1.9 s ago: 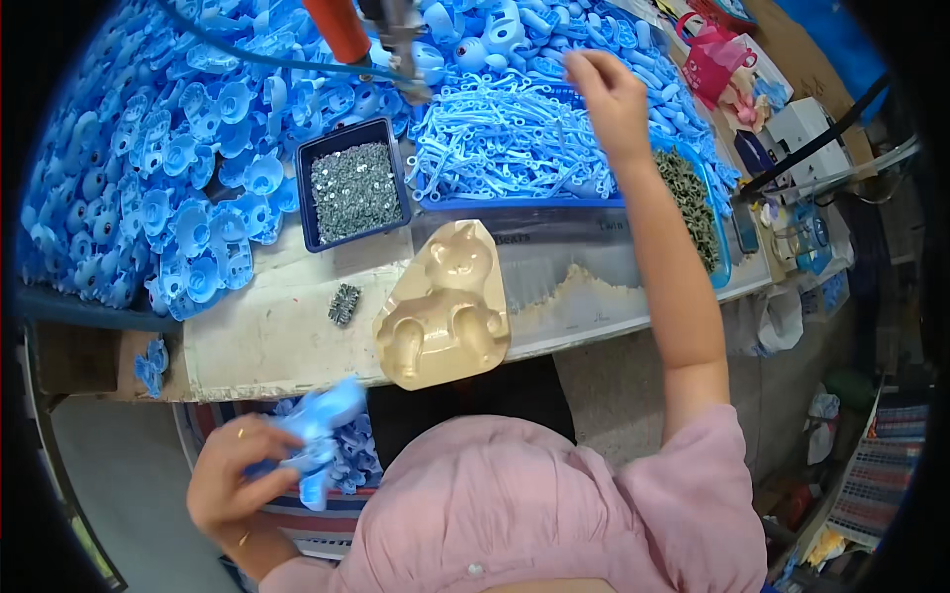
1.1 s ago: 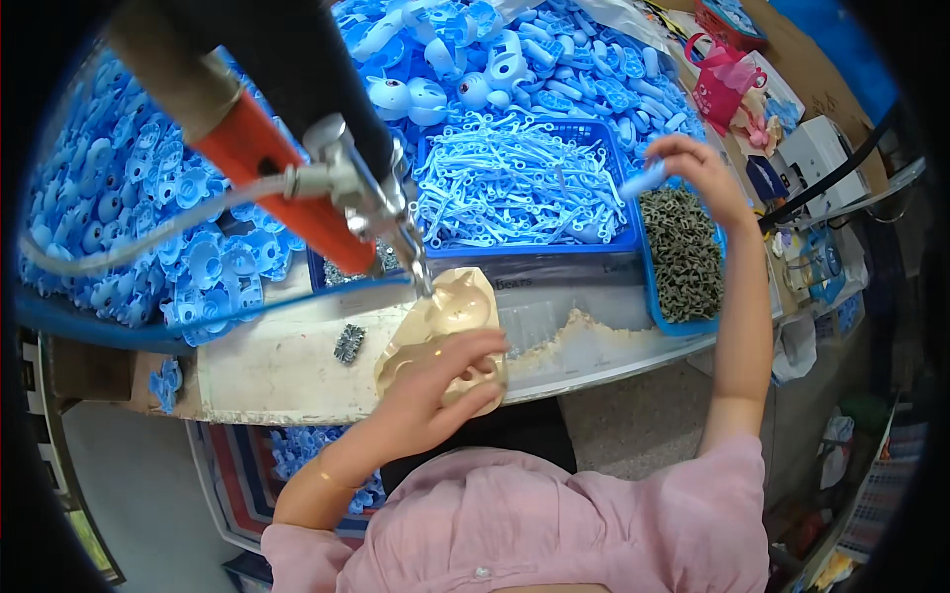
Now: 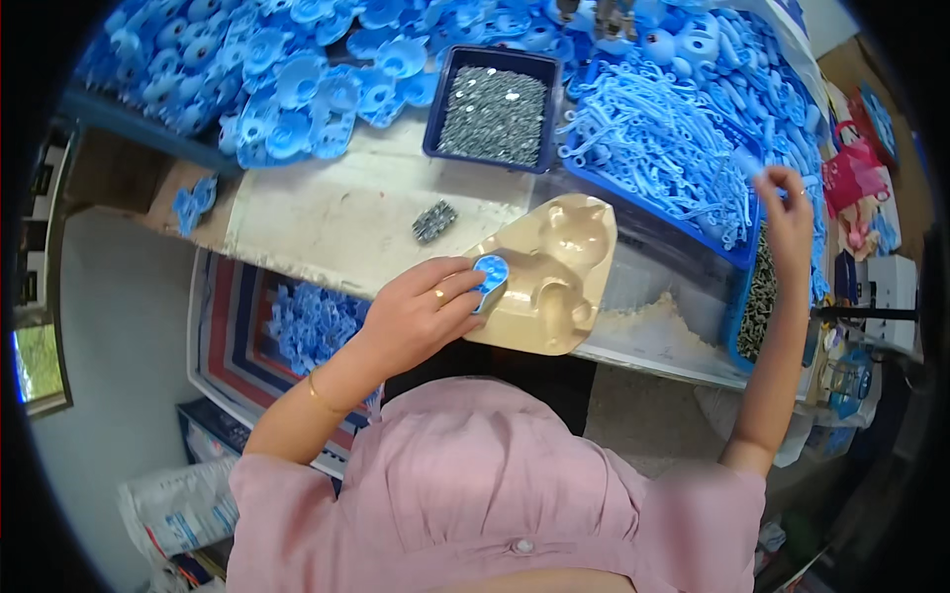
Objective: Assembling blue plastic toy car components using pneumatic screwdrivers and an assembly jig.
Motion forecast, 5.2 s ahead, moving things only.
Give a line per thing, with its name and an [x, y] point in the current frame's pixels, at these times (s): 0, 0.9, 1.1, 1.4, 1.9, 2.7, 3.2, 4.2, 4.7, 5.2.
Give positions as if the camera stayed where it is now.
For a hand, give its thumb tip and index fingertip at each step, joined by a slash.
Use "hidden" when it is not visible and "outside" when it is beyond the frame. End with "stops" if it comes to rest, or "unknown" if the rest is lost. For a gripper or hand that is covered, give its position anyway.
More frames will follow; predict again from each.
blue toy body shell: [319, 107] [333, 108] [362, 103] [549, 275] [532, 266] [535, 270] [527, 283] [546, 273] stops
blue toy leg piece: [488, 279] [474, 312] stops
blue toy leg piece: [748, 165] [553, 320] [556, 333] stops
thin blue link rod: hidden hidden hidden hidden hidden hidden hidden [586, 260] [568, 286] [563, 280]
left hand: [476, 318]/[473, 299] [324, 133]/[322, 112] [349, 149]/[359, 125] [506, 290]/[535, 277] [125, 134]/[118, 121] [491, 312]/[494, 242] [490, 320]/[500, 248] [595, 264]/[612, 249] [578, 272]/[583, 269] [571, 274]/[586, 276]
right hand: [758, 184]/[761, 182] [565, 324]/[563, 314] [574, 318]/[568, 308] [542, 337]/[523, 312] [540, 313]/[526, 288] [538, 316]/[522, 290] [562, 280]/[549, 263] [637, 287]/[634, 273] [758, 311]/[769, 293] [769, 307]/[772, 292]

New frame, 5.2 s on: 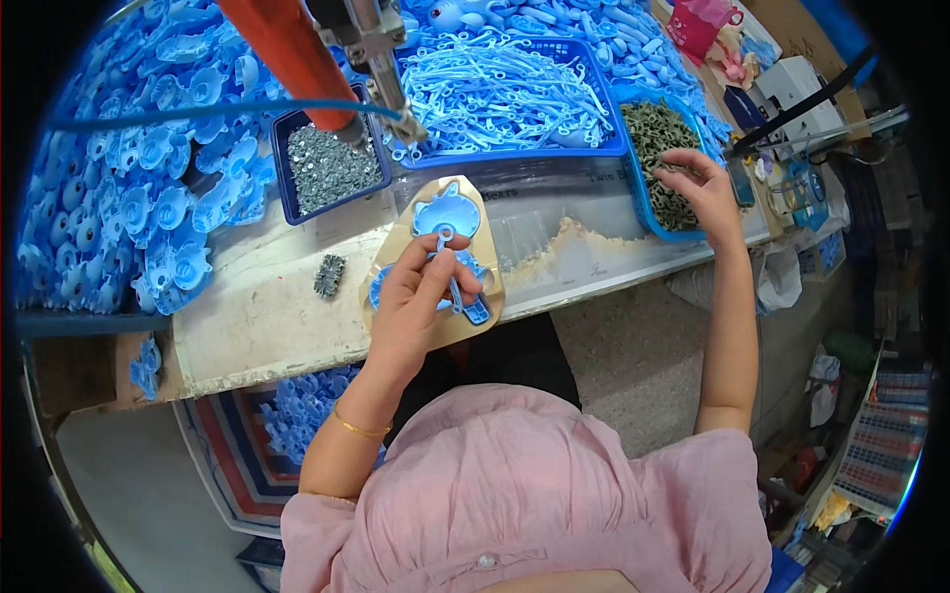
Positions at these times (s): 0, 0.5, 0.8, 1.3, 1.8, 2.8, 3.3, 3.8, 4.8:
thin blue link rod: [447, 259] [458, 260] [461, 273] [459, 279] [436, 276] stops
small olive metal part: [661, 163] [519, 230] [485, 258] [478, 278] [466, 270] [460, 277] stops
red power screwdriver: [291, 52] [291, 52] [291, 52] [291, 52] [291, 52] [316, 39] [330, 33] outside outside
left hand: [446, 250]/[466, 244] [460, 263]/[471, 253] [467, 271]/[455, 267] [473, 283]/[455, 272] [438, 294]/[415, 254] [414, 289]/[404, 288] [351, 221]/[342, 226] [325, 203]/[322, 211] [351, 157]/[346, 161]
right hand: [669, 170]/[664, 157] [532, 211]/[516, 215] [500, 251]/[485, 247] [488, 262]/[479, 263] [474, 264]/[465, 245] [474, 268]/[460, 251] [278, 78]/outside [224, 26]/outside outside

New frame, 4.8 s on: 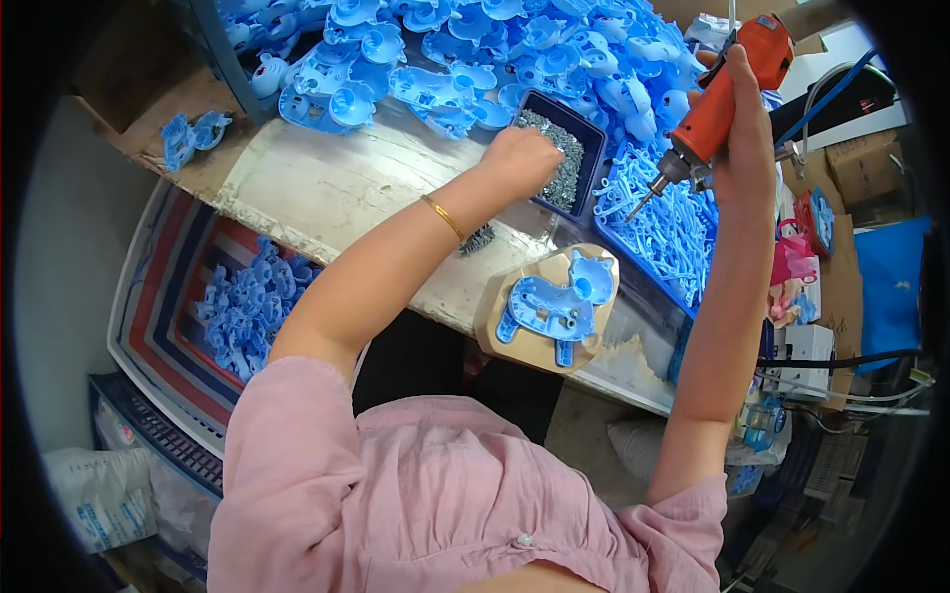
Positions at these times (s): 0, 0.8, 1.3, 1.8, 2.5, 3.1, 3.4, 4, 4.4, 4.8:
red power screwdriver: [732, 89] [688, 147] [698, 200] [684, 200] [644, 212] [649, 217] [646, 219] [602, 164] [603, 38] [603, 38]
black pneumatic screwdriver: [831, 101] [831, 101] [831, 101] [831, 101] [831, 101] [831, 101] [831, 101] [831, 101] [831, 101] [744, 258]
left hand: [550, 171]/[540, 168] [553, 264]/[549, 250] [546, 296]/[537, 281] [548, 308]/[544, 288] [534, 317]/[544, 262] [534, 315]/[540, 262] [531, 315]/[537, 264] [533, 312]/[536, 255] [546, 338]/[559, 302] [550, 347]/[561, 323]
right hand: [741, 56]/[702, 57] [661, 135]/[637, 123] [651, 204]/[639, 181] [626, 212]/[617, 189] [593, 223]/[586, 210] [597, 227]/[589, 214] [585, 233]/[582, 227] [640, 213]/[650, 182] [835, 147]/[821, 110] [772, 233]/[786, 173]

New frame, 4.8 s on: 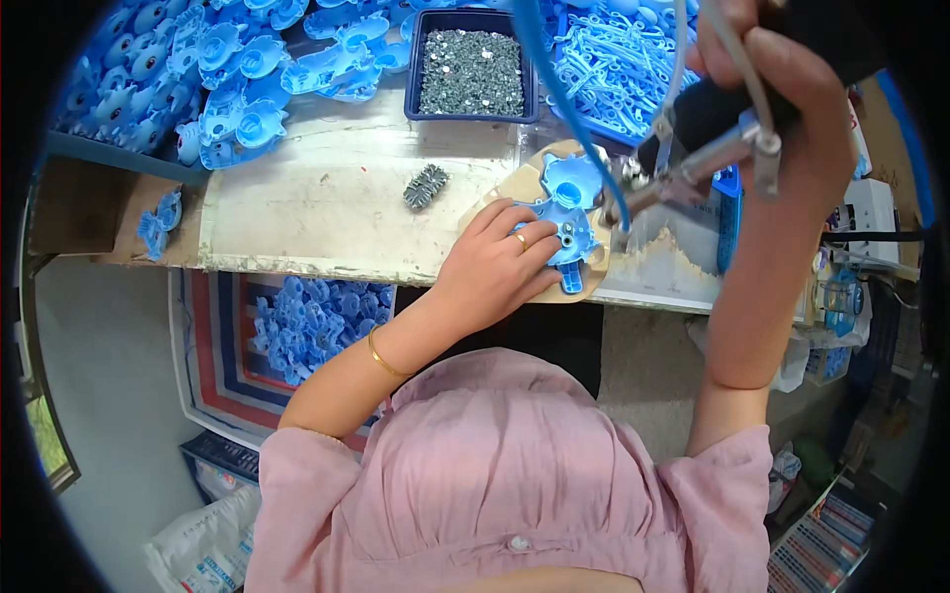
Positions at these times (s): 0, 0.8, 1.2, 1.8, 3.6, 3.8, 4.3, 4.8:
blue toy body shell: [558, 225] [566, 223] [408, 307] hidden hidden hidden hidden hidden
blue toy leg piece: [570, 277] [576, 279] [381, 380] hidden hidden hidden hidden hidden
black pneumatic screwdriver: [742, 92] [785, 79] outside stops
blue toy leg piece: hidden hidden hidden [756, 89] [482, 218] [480, 216] [475, 218] [467, 212]
left hand: [555, 275]/[556, 245] [557, 272]/[557, 259] [364, 358]/[363, 324] [509, 298]/[520, 255] [468, 229]/[474, 209] [461, 230]/[467, 208] [457, 230]/[460, 209] [448, 229]/[454, 203]

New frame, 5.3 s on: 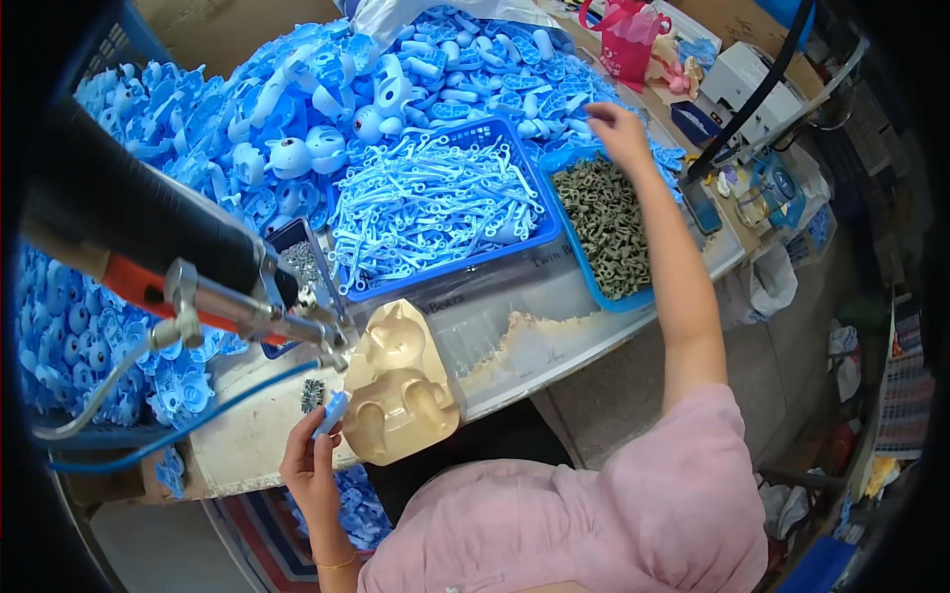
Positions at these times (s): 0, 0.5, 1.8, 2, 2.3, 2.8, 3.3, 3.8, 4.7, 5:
blue toy leg piece: [331, 414] [335, 394] [337, 389] [326, 398] [333, 395] [339, 394] [341, 399] [329, 407] [328, 433] [345, 423]
blue toy leg piece: hidden hidden hidden hidden hidden hidden hidden hidden [487, 77] [463, 237]
left hand: [323, 434]/[318, 411] [331, 419]/[324, 398] [322, 424]/[320, 407] [321, 423]/[316, 406] [329, 422]/[322, 404] [330, 419]/[325, 401] [331, 431]/[327, 415] [324, 431]/[318, 409] [338, 453]/[326, 429] [365, 451]/[353, 426]
right hand: [589, 120]/[589, 107] [498, 81]/[492, 52] [516, 47]/[531, 47] [526, 38]/[555, 28] [516, 31]/[549, 32] [510, 41]/[521, 35] [484, 36]/[487, 37] [517, 61]/[508, 53] [496, 79]/[488, 67] [471, 248]/[464, 232]

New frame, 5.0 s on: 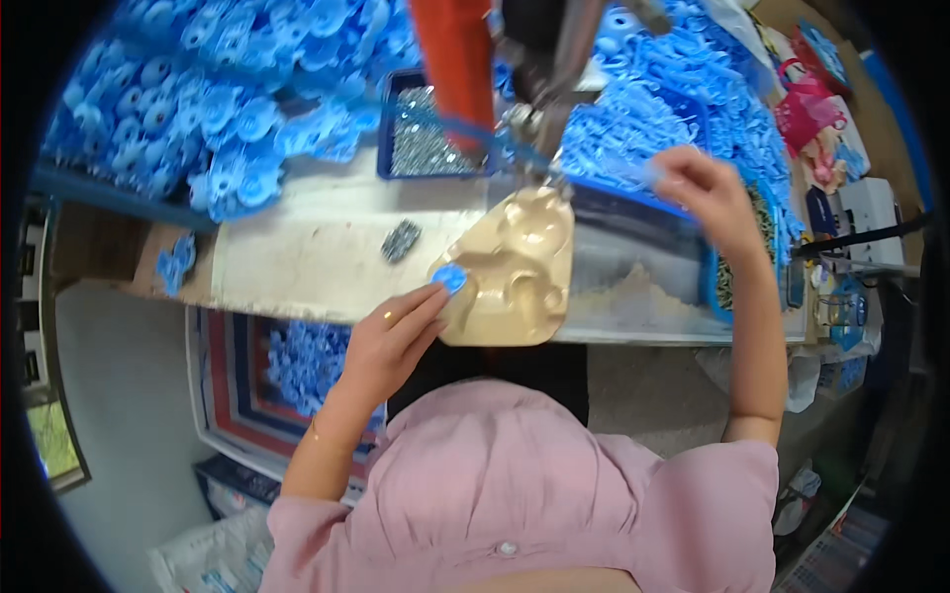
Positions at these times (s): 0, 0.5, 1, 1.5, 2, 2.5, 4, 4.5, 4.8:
blue toy leg piece: [447, 280] [451, 308] [444, 312] [444, 312] [444, 312] hidden hidden hidden hidden
blue toy leg piece: [653, 175] [532, 305] [524, 310] hidden hidden hidden [533, 321] stops
blue toy body shell: hidden [230, 196] [241, 184] [397, 258] [501, 267] [508, 264] [513, 256] stops
thin blue link rod: hidden hidden hidden hidden hidden hidden [540, 267] [538, 272] [539, 290]
small olive metal part: hidden hidden hidden hidden hidden hidden hidden [732, 218] [570, 283]
left hand: [434, 322]/[441, 290] [441, 309]/[442, 281] [251, 196]/[249, 190] [332, 290]/[357, 260] [463, 318]/[446, 242] [462, 319]/[471, 255] [535, 283]/[537, 279] [532, 283]/[534, 276] [543, 294]/[530, 295]
right hand: [658, 188]/[654, 171] [541, 338]/[541, 325] [526, 302]/[525, 295] [435, 299]/[444, 240] [504, 315]/[484, 294] [509, 316]/[484, 295] [757, 208]/[761, 200] [734, 224]/[729, 215] [576, 277]/[572, 280]

